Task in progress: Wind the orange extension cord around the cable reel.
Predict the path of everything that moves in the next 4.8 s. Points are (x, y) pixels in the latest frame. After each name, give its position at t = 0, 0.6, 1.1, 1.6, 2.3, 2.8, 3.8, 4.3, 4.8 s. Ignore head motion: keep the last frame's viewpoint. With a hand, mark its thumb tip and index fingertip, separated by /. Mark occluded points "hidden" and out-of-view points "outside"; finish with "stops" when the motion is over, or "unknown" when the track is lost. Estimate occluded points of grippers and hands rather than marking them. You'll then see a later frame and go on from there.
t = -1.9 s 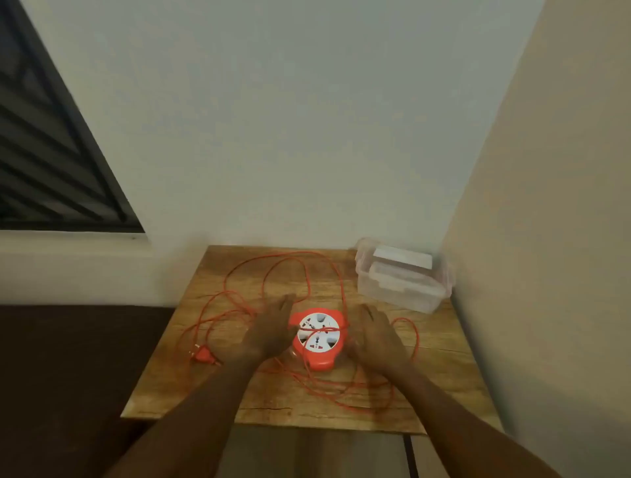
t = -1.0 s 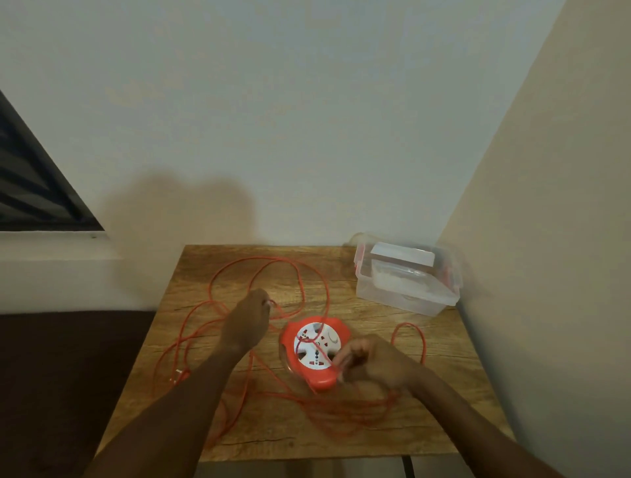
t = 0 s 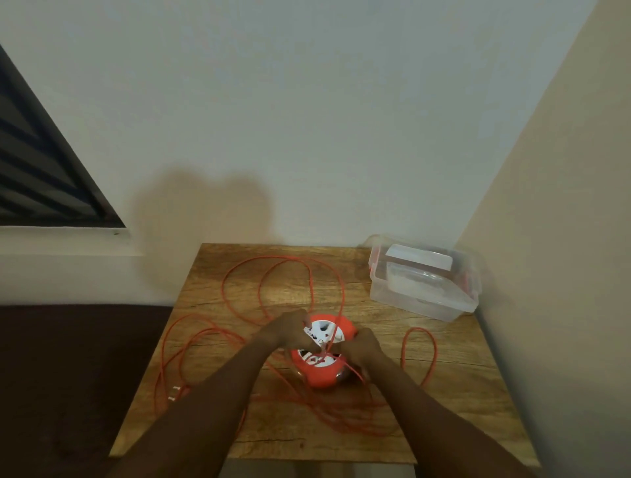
orange and white cable reel: (323, 349) (328, 289) (348, 240) (324, 262) (318, 280) (323, 276) (324, 256) (321, 272) (330, 240)
orange extension cord with plug: (286, 380) (307, 359) (279, 355) (302, 342) (302, 342) (301, 349) (299, 355) stops
left hand: (319, 352)/(310, 331) (327, 321)/(332, 326) (268, 314)/(259, 297) (306, 237)/(335, 241) (301, 268)/(319, 264) (310, 266)/(323, 259) (299, 226)/(308, 228) (302, 231)/(315, 239) (305, 209)/(317, 212)
right hand: (319, 351)/(342, 342) (327, 289)/(348, 275) (358, 229)/(366, 236) (340, 248)/(337, 246) (324, 299)/(309, 268) (332, 289)/(304, 268) (336, 270)/(335, 244) (344, 286)/(304, 286) (326, 227)/(341, 223)

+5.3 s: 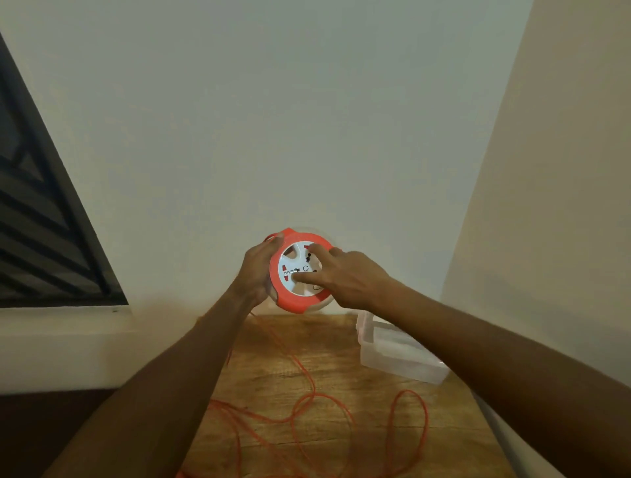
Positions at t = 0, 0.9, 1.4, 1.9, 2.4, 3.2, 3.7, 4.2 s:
orange and white cable reel: (302, 270) (316, 261) (314, 280) (309, 299) (321, 298) (308, 336) (307, 351) (316, 347)
orange extension cord with plug: (295, 415) (295, 412) (295, 410) (294, 414) (294, 416) (295, 437) (294, 457) (291, 464)
left hand: (280, 237)/(291, 240) (289, 232)/(299, 234) (287, 252)/(296, 255) (288, 264)/(301, 272) (298, 269)/(307, 272) (294, 299)/(305, 300) (296, 312)/(307, 319) (296, 315)/(309, 318)
right hand: (331, 287)/(295, 268) (307, 272)/(303, 235) (328, 301)/(311, 282) (330, 313)/(292, 310) (307, 294)/(324, 274) (328, 355)/(298, 348) (329, 353)/(303, 360) (307, 344)/(319, 319)

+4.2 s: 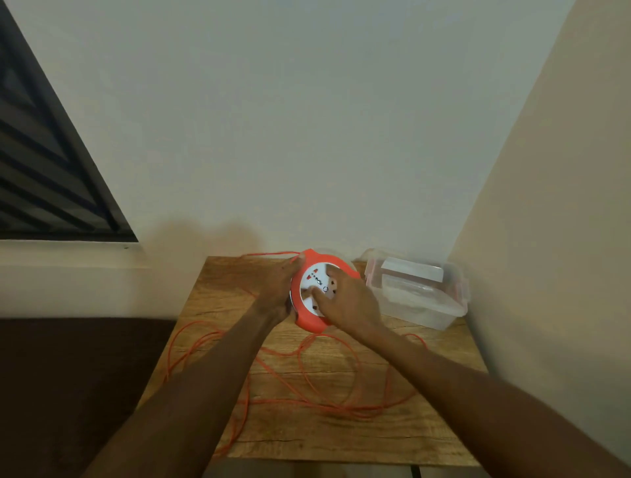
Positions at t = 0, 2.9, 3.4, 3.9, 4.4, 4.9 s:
orange and white cable reel: (323, 289) (329, 291) (333, 299) (333, 292) (336, 292) (339, 301)
orange extension cord with plug: (296, 390) (296, 391) (296, 389) (297, 388) (298, 380) (299, 378)
left hand: (304, 258)/(317, 262) (315, 256)/(328, 262) (324, 261)/(330, 272) (322, 255)/(332, 258) (322, 257)/(332, 262) (329, 262)/(338, 271)
right hand: (315, 285)/(328, 263) (351, 297)/(320, 304) unknown

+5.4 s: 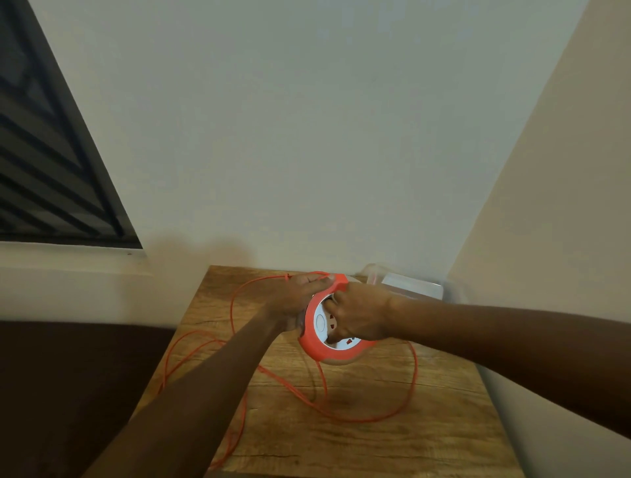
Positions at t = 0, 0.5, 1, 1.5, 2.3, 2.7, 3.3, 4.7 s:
orange and white cable reel: (335, 318) (338, 297) (345, 302) (337, 304) (333, 302) (336, 306) (329, 305) (332, 290)
orange extension cord with plug: (296, 392) (298, 386) (298, 391) (302, 395) (295, 386) (297, 387) (294, 381) (276, 368)
left hand: (331, 278)/(339, 290) (320, 259)/(329, 267) (326, 266)/(333, 271) (324, 265)/(330, 273) (320, 263)/(329, 269) (317, 271)/(327, 278) (313, 268)/(323, 273) (310, 256)/(320, 258)
right hand: (358, 331)/(326, 337) (328, 292)/(335, 268) (331, 321)/(348, 298) (362, 316)/(329, 305) (330, 314)/(319, 282) (327, 317)/(337, 308) (358, 312)/(326, 315) (319, 284)/(336, 270)

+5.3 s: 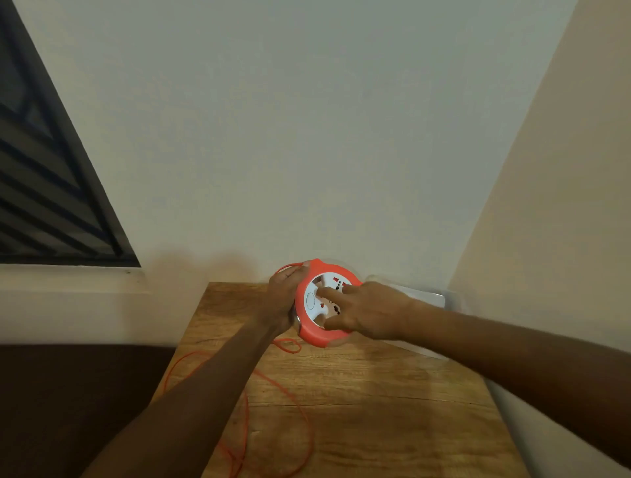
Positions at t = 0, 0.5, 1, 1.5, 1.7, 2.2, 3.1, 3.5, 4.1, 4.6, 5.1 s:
orange and white cable reel: (328, 302) (330, 311) (331, 311) (333, 305) (330, 305) (341, 305) (333, 297) (335, 302) (330, 284) (332, 295) (336, 302)
orange extension cord with plug: (276, 384) (274, 381) (273, 383) (270, 380) (270, 380) (273, 379) (254, 406) (255, 395) (269, 363) (245, 395) (244, 396)
left hand: (307, 266)/(317, 268) (313, 272)/(323, 280) (313, 270)/(323, 277) (313, 273)/(321, 271) (306, 272)/(316, 273) (326, 267)/(337, 273) (310, 267)/(321, 270) (321, 262)/(329, 266) (306, 253)/(320, 254) (310, 259)/(321, 263) (318, 263)/(330, 270)
right hand: (350, 320)/(319, 315) (356, 313)/(308, 325) (351, 315)/(315, 318) (332, 300)/(344, 294) (316, 330)/(324, 296) (364, 316)/(326, 323) (326, 307)/(344, 279) (362, 307)/(327, 315) (317, 288)/(323, 256) (341, 333)/(316, 313) (366, 300)/(338, 314)

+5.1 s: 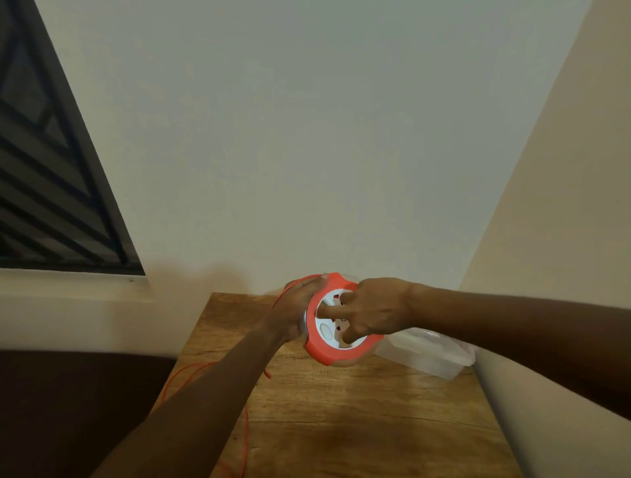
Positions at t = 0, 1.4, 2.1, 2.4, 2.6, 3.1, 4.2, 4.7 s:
orange and white cable reel: (341, 318) (335, 312) (341, 325) (337, 311) (341, 302) (334, 312) (340, 332) (340, 304)
orange extension cord with plug: (246, 414) (269, 403) (274, 404) (279, 404) (293, 390) (287, 386) (284, 387) (285, 362)
left hand: (324, 278)/(335, 285) (317, 274)/(328, 278) (326, 281)/(337, 292) (320, 272)/(331, 276) (318, 270)/(329, 271) (316, 272)/(328, 278) (332, 289)/(342, 297) (318, 271)/(329, 275)
right hand: (372, 318)/(343, 331) (364, 329)/(340, 326) (368, 331)/(330, 342) (340, 331)/(316, 300) (334, 290)/(347, 279) (363, 320)/(340, 318) (361, 339)/(327, 348) (330, 292)/(345, 282)

